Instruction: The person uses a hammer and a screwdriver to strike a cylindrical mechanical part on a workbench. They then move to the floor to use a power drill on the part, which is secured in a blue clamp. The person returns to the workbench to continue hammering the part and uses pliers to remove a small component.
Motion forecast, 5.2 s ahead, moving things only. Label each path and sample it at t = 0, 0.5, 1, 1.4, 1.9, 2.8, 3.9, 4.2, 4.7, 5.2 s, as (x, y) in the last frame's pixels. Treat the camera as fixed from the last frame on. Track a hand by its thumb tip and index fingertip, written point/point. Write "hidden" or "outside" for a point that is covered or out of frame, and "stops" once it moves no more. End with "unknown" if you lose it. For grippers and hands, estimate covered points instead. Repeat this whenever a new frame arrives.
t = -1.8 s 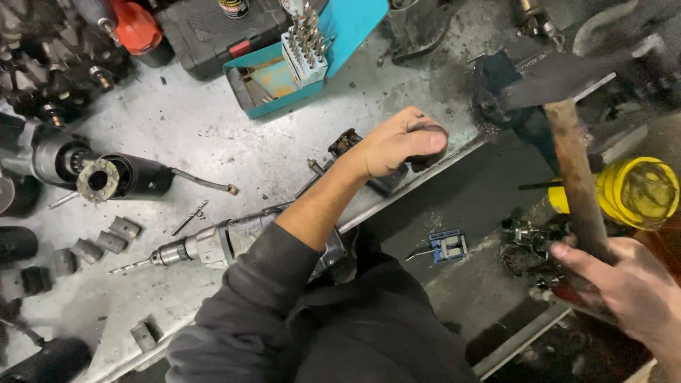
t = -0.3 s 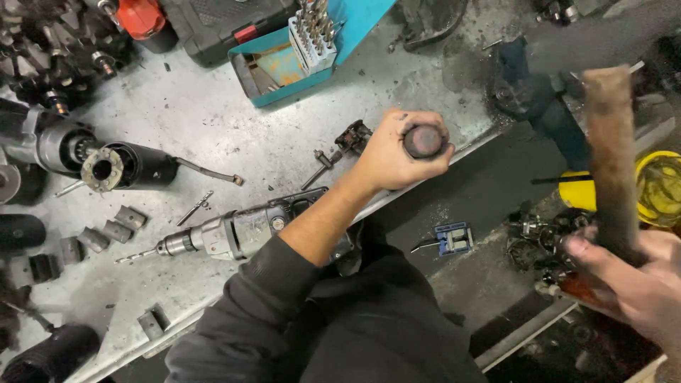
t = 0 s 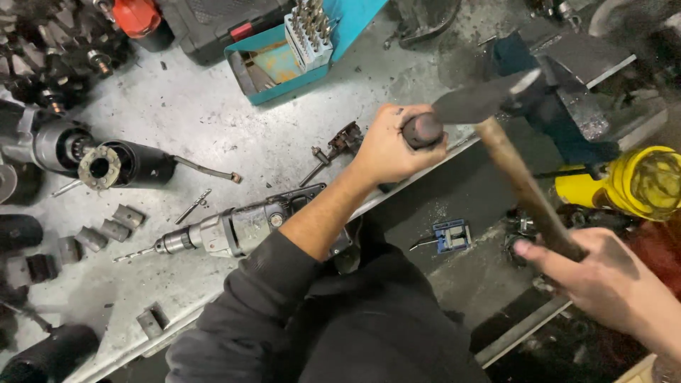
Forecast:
wooden-handled hammer: (513, 170) (660, 132) (610, 133) (589, 141) (574, 139) (508, 175) (622, 131) (594, 143) (558, 159) (540, 158)
black-handled screwdriver: (421, 132) (423, 130) (399, 128) (403, 131) (411, 135) (417, 131) (428, 128) (414, 93) (401, 105) (392, 114)
left hand: (445, 147)/(433, 132) (450, 140)/(437, 133) (426, 133)/(415, 130) (431, 138)/(419, 135) (436, 150)/(426, 145) (448, 147)/(442, 134) (451, 141)/(444, 118) (447, 109)/(428, 107) (421, 116)/(417, 119) (399, 95)/(413, 111)
right hand: (557, 270)/(530, 248) (594, 245)/(611, 256) (581, 238)/(593, 247) (565, 237)/(579, 243) (564, 235)/(582, 251) (564, 277)/(533, 252) (570, 251)/(589, 253) (581, 257)/(592, 259) (554, 252)/(566, 268) (547, 246)/(564, 266)

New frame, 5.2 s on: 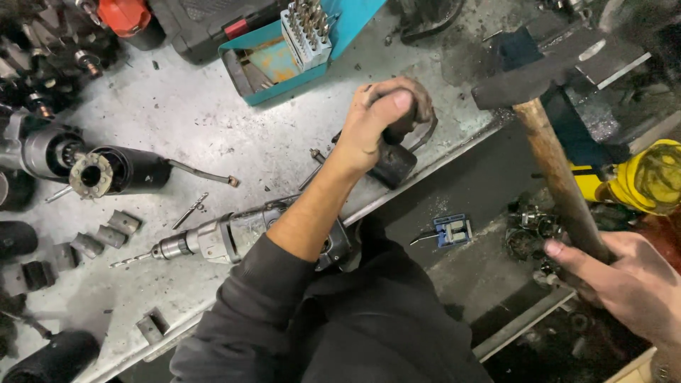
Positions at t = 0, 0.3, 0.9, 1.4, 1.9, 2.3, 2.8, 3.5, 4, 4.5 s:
wooden-handled hammer: (549, 160) (541, 158) (581, 135) (555, 153) (649, 133) outside (545, 159) outside (536, 173) (680, 188)
black-handled screwdriver: (397, 119) (398, 124) (411, 124) (441, 145) (430, 128) (439, 129) (438, 130) (459, 145) (454, 137) (451, 140)
left hand: (405, 101)/(419, 115) (405, 110)/(419, 120) (439, 132)/(432, 133) (459, 165)/(458, 153) (446, 150)/(441, 119) (452, 150)/(447, 125) (451, 153)/(446, 136) (459, 167)/(468, 142) (458, 160)/(464, 138) (453, 161)/(460, 129)
right hand: (555, 251)/(571, 271) (550, 249)/(567, 266) (579, 243)/(598, 255) (560, 273)/(573, 275) (593, 247)/(610, 265) (576, 269)/(568, 253) (583, 260)/(610, 281) (595, 262)/(603, 273) (551, 285)/(542, 283) (559, 260)/(556, 262)

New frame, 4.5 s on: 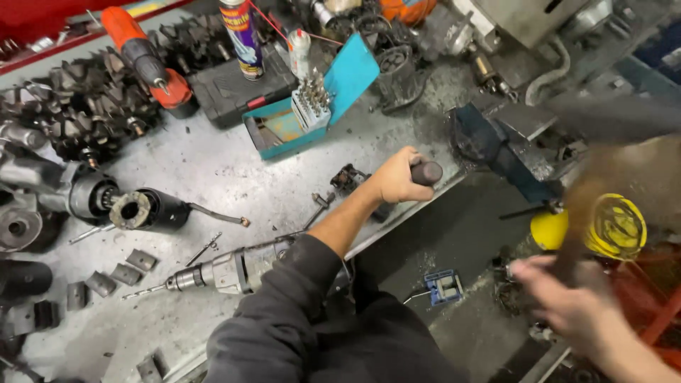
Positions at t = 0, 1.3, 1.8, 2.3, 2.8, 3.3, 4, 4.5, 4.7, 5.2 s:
wooden-handled hammer: (585, 191) (419, 142) (424, 149) stops
black-handled screwdriver: (424, 174) (267, 183) (258, 185) stops
black cylindrical motor housing with brush plate: (372, 201) (372, 201) (371, 198) (379, 193) (362, 184) (351, 192) (329, 171) (367, 168) (375, 171) (367, 176)
small curved metal pole shoe: hidden hidden hidden hidden hidden hidden (385, 181) (415, 175) (428, 172) (430, 185)
left hand: (427, 194)/(430, 169) (288, 190)/(281, 174) (347, 196)/(334, 198) (377, 202)/(335, 191) (391, 196)/(357, 164) (374, 201)/(343, 168) (359, 186)/(328, 170) (387, 183)/(355, 158) (388, 185)/(355, 160) (364, 200)/(339, 171)
right hand: (521, 263)/(521, 268) (436, 170)/(452, 172) (392, 218)/(388, 218) (396, 205)/(389, 202) (397, 170)/(367, 173) (356, 180)/(338, 184) (393, 175)/(385, 174) (427, 169)/(419, 169) (442, 167)/(429, 166) (441, 176)/(432, 170)

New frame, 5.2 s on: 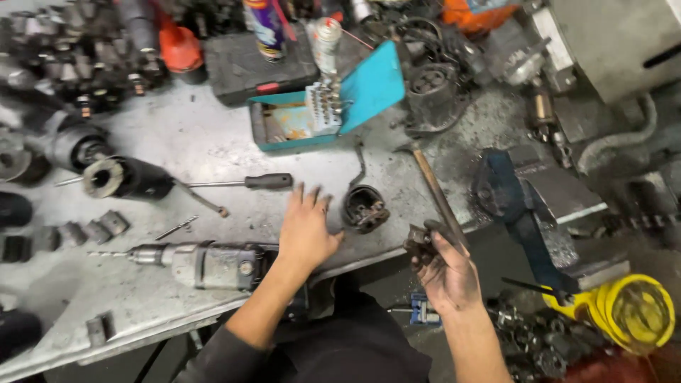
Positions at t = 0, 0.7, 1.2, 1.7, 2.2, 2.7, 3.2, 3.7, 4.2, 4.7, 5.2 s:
black cylindrical motor housing with brush plate: (364, 210) (364, 210) (364, 210) (364, 210) (364, 210) (364, 210) (364, 202) (379, 266) (401, 303) (394, 313) (352, 300)
small curved metal pole shoe: (420, 243) (255, 325) (217, 337) (182, 337) (84, 280) (86, 285) stops
left hand: (346, 234)/(330, 194) (251, 346)/(242, 318) (219, 353)/(213, 324) (176, 342)/(168, 322) (97, 276)/(79, 282) (128, 276)/(114, 270) (266, 300)/(260, 292) (389, 310)/(354, 230) (399, 347)/(408, 304) (376, 355)/(372, 294) (336, 336)/(360, 263)
right hand: (437, 235)/(430, 225) (295, 307)/(288, 297) (253, 324)/(253, 311) (223, 326)/(224, 310) (288, 323)/(296, 310) (369, 253)/(390, 230) (354, 223)/(370, 190) (412, 259)/(372, 235) (445, 287)/(385, 260) (434, 309)/(379, 272) (400, 322)/(397, 278)

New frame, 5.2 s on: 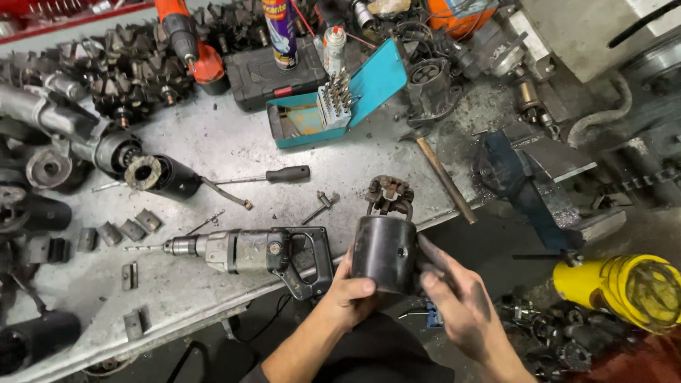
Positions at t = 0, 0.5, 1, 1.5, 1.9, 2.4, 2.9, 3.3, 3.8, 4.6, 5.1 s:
black cylindrical motor housing with brush plate: (384, 252) (376, 274) (392, 292) (395, 284) (378, 289) (376, 294) (420, 307) (415, 317) outside (463, 360) (460, 329)
left hand: (373, 287)/(384, 232) (334, 294)/(405, 241) (350, 324)/(401, 271) (404, 301)/(404, 241) (343, 260)/(397, 257) (336, 260)/(396, 250) (394, 277)/(429, 286) (390, 287)/(427, 306) (412, 376)/outside (440, 329)/(437, 342) (426, 324)/(430, 304)
right hand: (429, 272)/(420, 240) (401, 341)/(420, 270) (400, 336)/(437, 259) (407, 332)/(433, 254) (394, 337)/(415, 251) (383, 347)/(401, 269) (429, 350)/(449, 272) outside/(455, 361) outside (442, 371)/(465, 360) (443, 338)/(468, 333)

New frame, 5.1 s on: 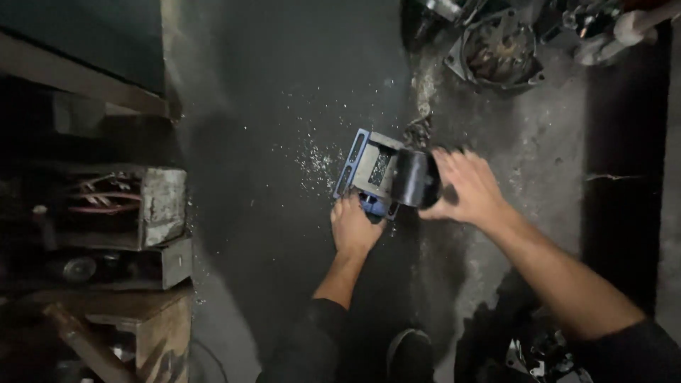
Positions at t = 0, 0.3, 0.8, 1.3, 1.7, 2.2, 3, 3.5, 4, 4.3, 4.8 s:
black cylindrical motor housing with brush plate: (414, 177) (388, 169) (377, 181) (381, 182) (379, 180) (375, 182) (378, 190) stops
small blue vise clamp: (370, 173) (367, 173) (369, 186) (374, 189) (373, 189) (370, 190) (376, 196) stops
left hand: (384, 219)/(352, 188) (393, 227)/(360, 194) (396, 242)/(372, 220) (393, 248)/(365, 226) (376, 278)/(363, 269) (362, 268)/(351, 264) (375, 280)/(380, 278) (387, 278)/(391, 281) (388, 278)/(391, 280) (389, 281)/(393, 284) (387, 293)/(367, 283)
right hand: (420, 219)/(437, 149) (397, 208)/(407, 143) (388, 210)/(391, 158) (389, 211)/(391, 158) (394, 216)/(390, 156) (393, 217)/(389, 162) (391, 220)/(387, 168) (387, 219)/(388, 178) (388, 219)/(386, 169) (390, 220)/(389, 172) (393, 221)/(390, 166)

